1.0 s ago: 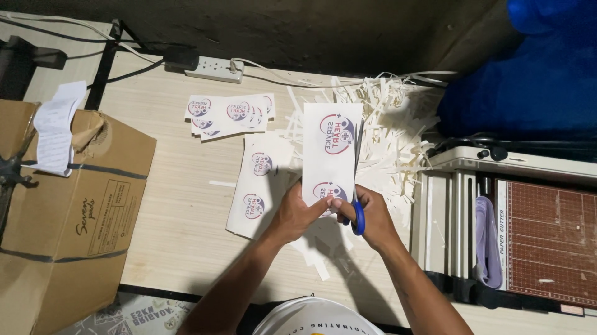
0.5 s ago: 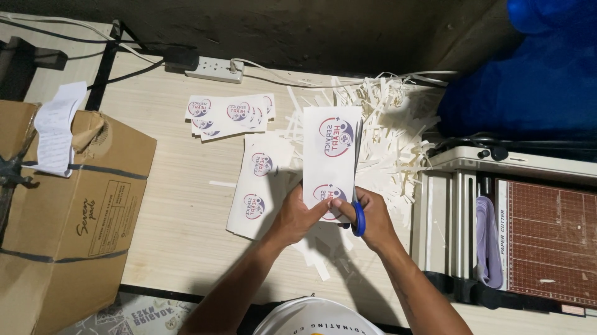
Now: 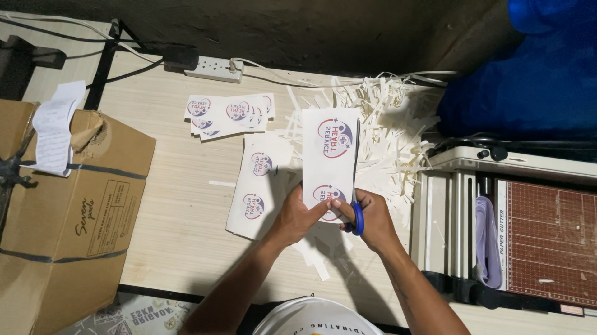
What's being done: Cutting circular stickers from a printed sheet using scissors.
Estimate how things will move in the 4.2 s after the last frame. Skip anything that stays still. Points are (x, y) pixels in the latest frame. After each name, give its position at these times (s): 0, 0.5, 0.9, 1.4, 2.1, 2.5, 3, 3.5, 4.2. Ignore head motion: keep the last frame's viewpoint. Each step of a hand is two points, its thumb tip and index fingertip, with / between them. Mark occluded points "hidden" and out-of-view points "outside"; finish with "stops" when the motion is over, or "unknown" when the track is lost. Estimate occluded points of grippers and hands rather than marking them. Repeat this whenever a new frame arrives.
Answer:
white printed sticker sheet: (329, 165) (332, 172) (338, 197) (304, 185) (271, 165) (273, 165) (278, 167) (285, 174) (299, 165)
blue-handled scissors: (355, 192) (361, 179) (405, 159) (381, 175) (334, 214) (334, 210) (336, 208) (341, 202) (371, 187)
left hand: (331, 201)/(330, 189) (331, 206)/(326, 191) (312, 222)/(314, 197) (326, 207)/(327, 190) (316, 164)/(313, 157) (318, 164)/(315, 160) (321, 169)/(318, 162) (329, 181)/(326, 175) (323, 198)/(324, 187)
right hand: (335, 200)/(333, 203) (342, 192)/(342, 198) (375, 177)/(378, 173) (352, 189)/(354, 193) (319, 235)/(322, 233) (321, 231)/(323, 234) (320, 226)/(326, 231) (323, 219)/(329, 224) (345, 202)/(345, 199)

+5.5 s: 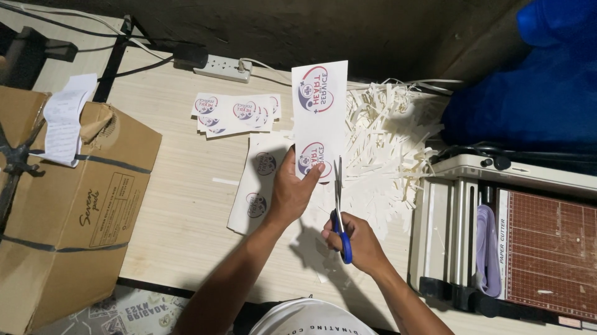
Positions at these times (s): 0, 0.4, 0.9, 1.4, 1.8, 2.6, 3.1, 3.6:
white printed sticker sheet: (317, 123) (318, 122) (328, 131) (328, 133) (332, 141) (334, 146) (339, 157) (340, 159)
blue-handled scissors: (339, 213) (339, 211) (343, 206) (345, 202) (350, 197) (354, 193) (361, 187) (360, 186)
left hand: (324, 164)/(317, 148) (324, 163)/(317, 147) (330, 173)/(324, 154) (331, 176)/(325, 157) (333, 182)/(326, 162) (337, 187)/(331, 168) (341, 196)/(337, 179) (339, 198)/(337, 181)
right hand: (324, 233)/(327, 234) (326, 230)/(329, 235) (327, 223)/(331, 229) (327, 219)/(334, 227) (331, 214)/(336, 220) (333, 208)/(336, 215) (339, 197)/(338, 201) (340, 198)/(339, 201)

